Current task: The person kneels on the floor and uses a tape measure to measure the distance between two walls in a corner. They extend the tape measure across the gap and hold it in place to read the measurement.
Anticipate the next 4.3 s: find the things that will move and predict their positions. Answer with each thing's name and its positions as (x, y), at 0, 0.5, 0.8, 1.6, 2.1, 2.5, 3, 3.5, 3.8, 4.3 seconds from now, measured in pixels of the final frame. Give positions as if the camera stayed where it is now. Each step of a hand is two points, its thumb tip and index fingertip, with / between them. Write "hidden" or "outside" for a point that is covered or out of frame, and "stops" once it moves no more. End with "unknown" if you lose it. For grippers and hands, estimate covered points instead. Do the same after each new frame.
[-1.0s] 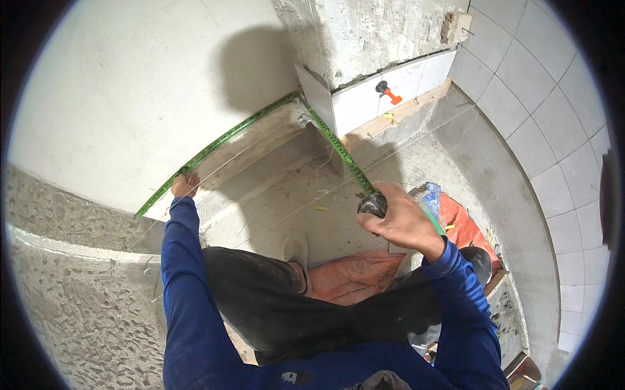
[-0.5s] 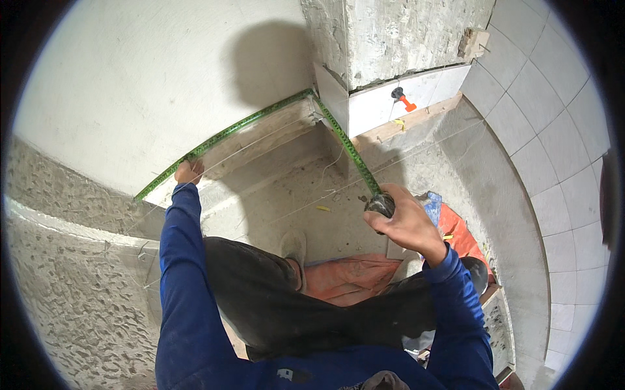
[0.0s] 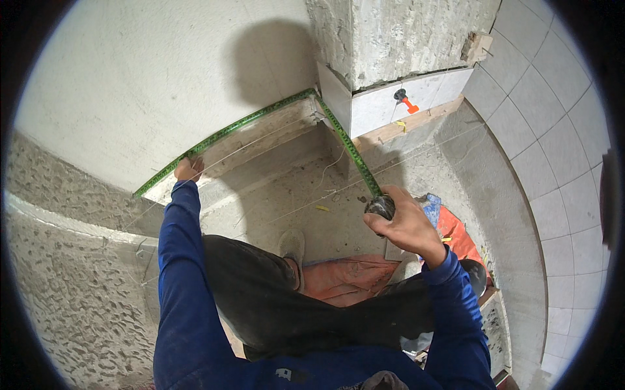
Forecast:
tape measure with green blade: (380, 207) (381, 207) (381, 208) (382, 208) (378, 208) (361, 212) (349, 216) (345, 212) (342, 211) (340, 206)
right hand: (370, 218)/(384, 191) (368, 219)/(382, 192) (367, 220)/(382, 192) (368, 220)/(382, 195) (368, 219)/(380, 193) (350, 223)/(367, 198) (333, 224)/(350, 203) (322, 219)/(339, 202) (320, 218)/(337, 201) (319, 218)/(335, 198)

